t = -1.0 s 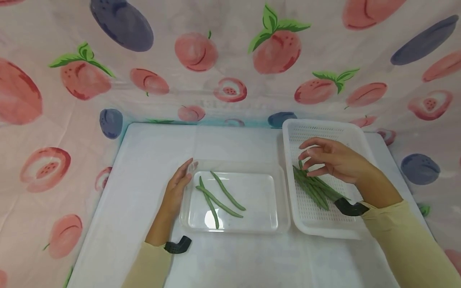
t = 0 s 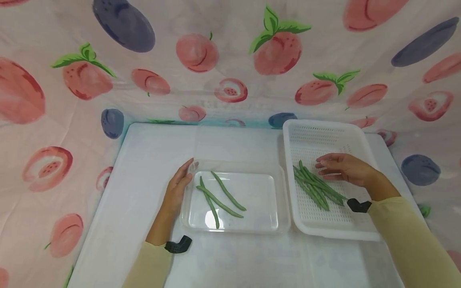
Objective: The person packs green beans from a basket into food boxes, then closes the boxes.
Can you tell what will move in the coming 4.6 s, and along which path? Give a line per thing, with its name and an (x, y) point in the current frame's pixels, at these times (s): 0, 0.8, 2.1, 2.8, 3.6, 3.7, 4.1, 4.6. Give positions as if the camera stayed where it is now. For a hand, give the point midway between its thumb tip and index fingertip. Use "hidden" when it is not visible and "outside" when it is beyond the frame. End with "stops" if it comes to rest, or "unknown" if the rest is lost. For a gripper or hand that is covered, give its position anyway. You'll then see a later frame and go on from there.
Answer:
green bean: hidden hidden (320, 184) (323, 176) (310, 176) (309, 176) (304, 176) (291, 177)
right hand: (319, 163) (309, 173) (310, 172) (312, 160) (303, 162) (303, 163) (296, 161) (283, 162)

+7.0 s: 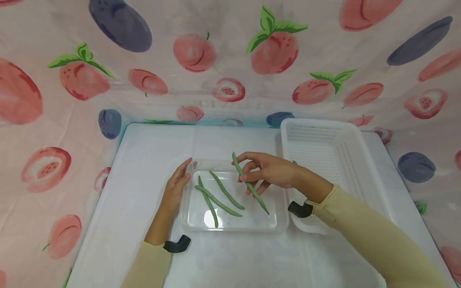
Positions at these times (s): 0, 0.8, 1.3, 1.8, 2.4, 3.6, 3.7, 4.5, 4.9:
green bean: (249, 184) (247, 182) (243, 189) (231, 197) stops
right hand: (238, 172) (238, 168) (238, 169) (243, 169) (276, 157) (309, 160) (309, 162) (299, 171) (299, 172)

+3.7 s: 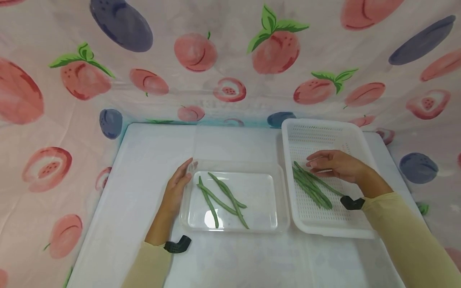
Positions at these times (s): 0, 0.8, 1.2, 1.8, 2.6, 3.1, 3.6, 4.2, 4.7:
green bean: hidden hidden hidden hidden (316, 183) (316, 181) (314, 176) (307, 171) (294, 177)
right hand: (310, 163) (300, 172) (300, 173) (300, 173) (306, 174) (309, 173) (308, 166) (301, 161) (285, 165)

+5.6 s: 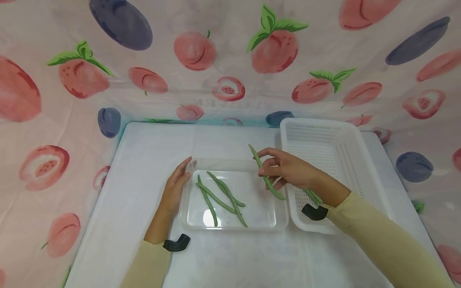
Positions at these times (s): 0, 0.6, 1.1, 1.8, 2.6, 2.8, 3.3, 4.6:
green bean: (264, 174) (249, 175) (242, 176) (238, 178) (224, 201) stops
right hand: (257, 164) (244, 165) (237, 166) (233, 170) (233, 173) (238, 171) (263, 160) (308, 161)

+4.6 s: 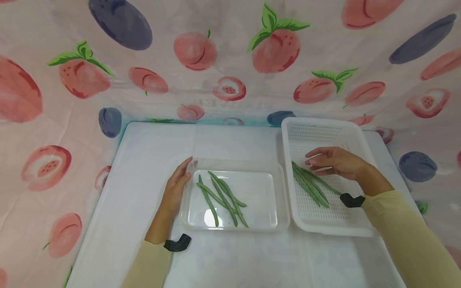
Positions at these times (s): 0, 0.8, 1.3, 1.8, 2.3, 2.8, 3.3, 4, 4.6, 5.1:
green bean: hidden hidden hidden (312, 192) (311, 193) (312, 182) (313, 177) (303, 172) (292, 169) (279, 170)
right hand: (310, 161) (306, 168) (302, 172) (300, 180) (302, 180) (304, 170) (306, 165) (298, 161) (286, 156) (274, 159)

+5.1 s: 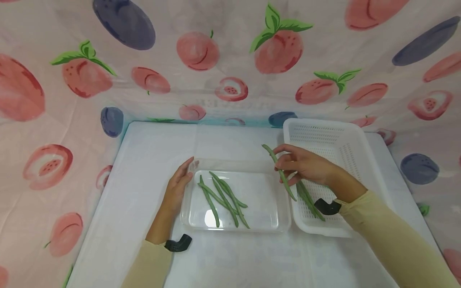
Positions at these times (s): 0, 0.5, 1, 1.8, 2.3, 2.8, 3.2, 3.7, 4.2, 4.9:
green bean: (281, 171) (269, 175) (262, 179) (247, 180) (247, 180) (246, 182) (239, 196) stops
right hand: (275, 160) (263, 161) (254, 166) (240, 169) (240, 169) (240, 169) (244, 166) (280, 154) (313, 155) (319, 164)

